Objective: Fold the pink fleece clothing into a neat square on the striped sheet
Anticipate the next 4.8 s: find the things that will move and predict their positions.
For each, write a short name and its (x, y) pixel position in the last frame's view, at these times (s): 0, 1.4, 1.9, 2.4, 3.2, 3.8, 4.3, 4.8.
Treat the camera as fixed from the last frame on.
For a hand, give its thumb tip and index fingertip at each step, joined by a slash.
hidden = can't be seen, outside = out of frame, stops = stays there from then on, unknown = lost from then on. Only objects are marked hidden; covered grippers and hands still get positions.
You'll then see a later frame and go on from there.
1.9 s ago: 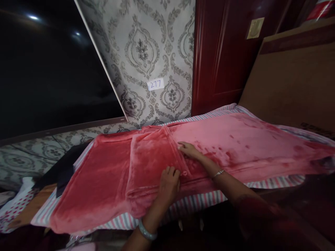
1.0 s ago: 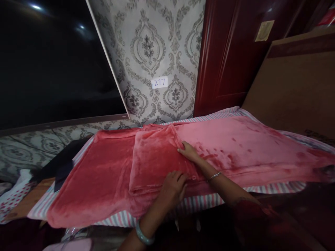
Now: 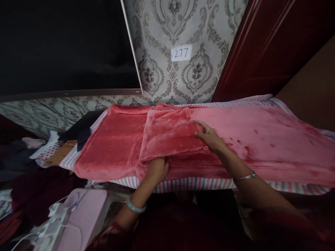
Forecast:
pink fleece clothing: (171, 135) (165, 145) (160, 145) (159, 138) (161, 138) (161, 138) (163, 138) (166, 137)
right hand: (193, 134)/(191, 122) (150, 113)/(152, 112) (147, 111)/(144, 111) (176, 110)/(177, 110) (178, 116)/(178, 109) (179, 121)/(181, 112) (185, 126)/(183, 117) (170, 113)/(170, 105)

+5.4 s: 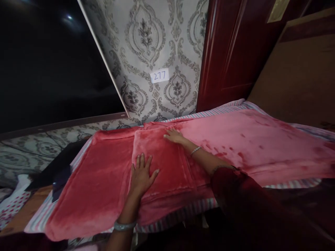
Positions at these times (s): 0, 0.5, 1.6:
left hand: (156, 169)/(151, 157) (157, 169)/(151, 156) (148, 167)/(141, 156)
right hand: (163, 137)/(165, 130) (167, 157)/(167, 144) (178, 183)/(173, 166)

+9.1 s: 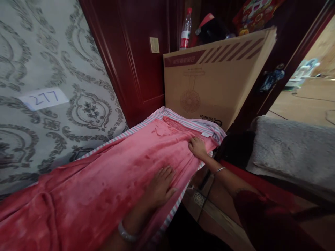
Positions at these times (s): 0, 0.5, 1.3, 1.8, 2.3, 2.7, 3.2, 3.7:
left hand: (175, 189)/(177, 172) (154, 167)/(161, 164) (133, 159)/(134, 154) (136, 166)/(132, 158) (137, 162)/(131, 155) (162, 178)/(163, 163) (160, 177)/(160, 161) (159, 176)/(159, 161)
right hand: (189, 143)/(188, 144) (175, 131)/(172, 131) (159, 124)/(155, 120) (158, 121)/(156, 119) (155, 133)/(153, 127) (157, 136)/(156, 130) (162, 136)/(161, 131) (190, 138)/(191, 138)

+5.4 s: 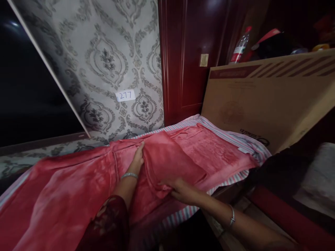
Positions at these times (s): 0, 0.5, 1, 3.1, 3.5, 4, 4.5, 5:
pink fleece clothing: (170, 163) (161, 168) (162, 168) (158, 171) stops
right hand: (172, 192)/(158, 191) (157, 202)/(140, 193) (153, 206)/(137, 198) (166, 169)/(164, 159) (166, 169)/(164, 159) (167, 159)/(164, 152) (154, 141)/(154, 135) (155, 145)/(156, 139)

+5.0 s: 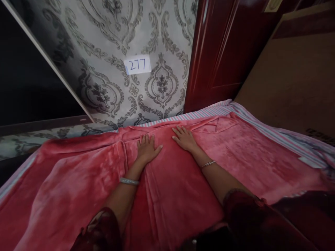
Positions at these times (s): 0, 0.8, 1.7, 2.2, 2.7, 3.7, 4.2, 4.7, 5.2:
left hand: (161, 146)/(153, 136) (161, 145)/(153, 136) (170, 168)/(161, 151) (170, 168)/(162, 151) (174, 183)/(169, 161) unknown
right hand: (172, 136)/(173, 128) (173, 136)/(173, 128) (184, 158)/(182, 146) unknown

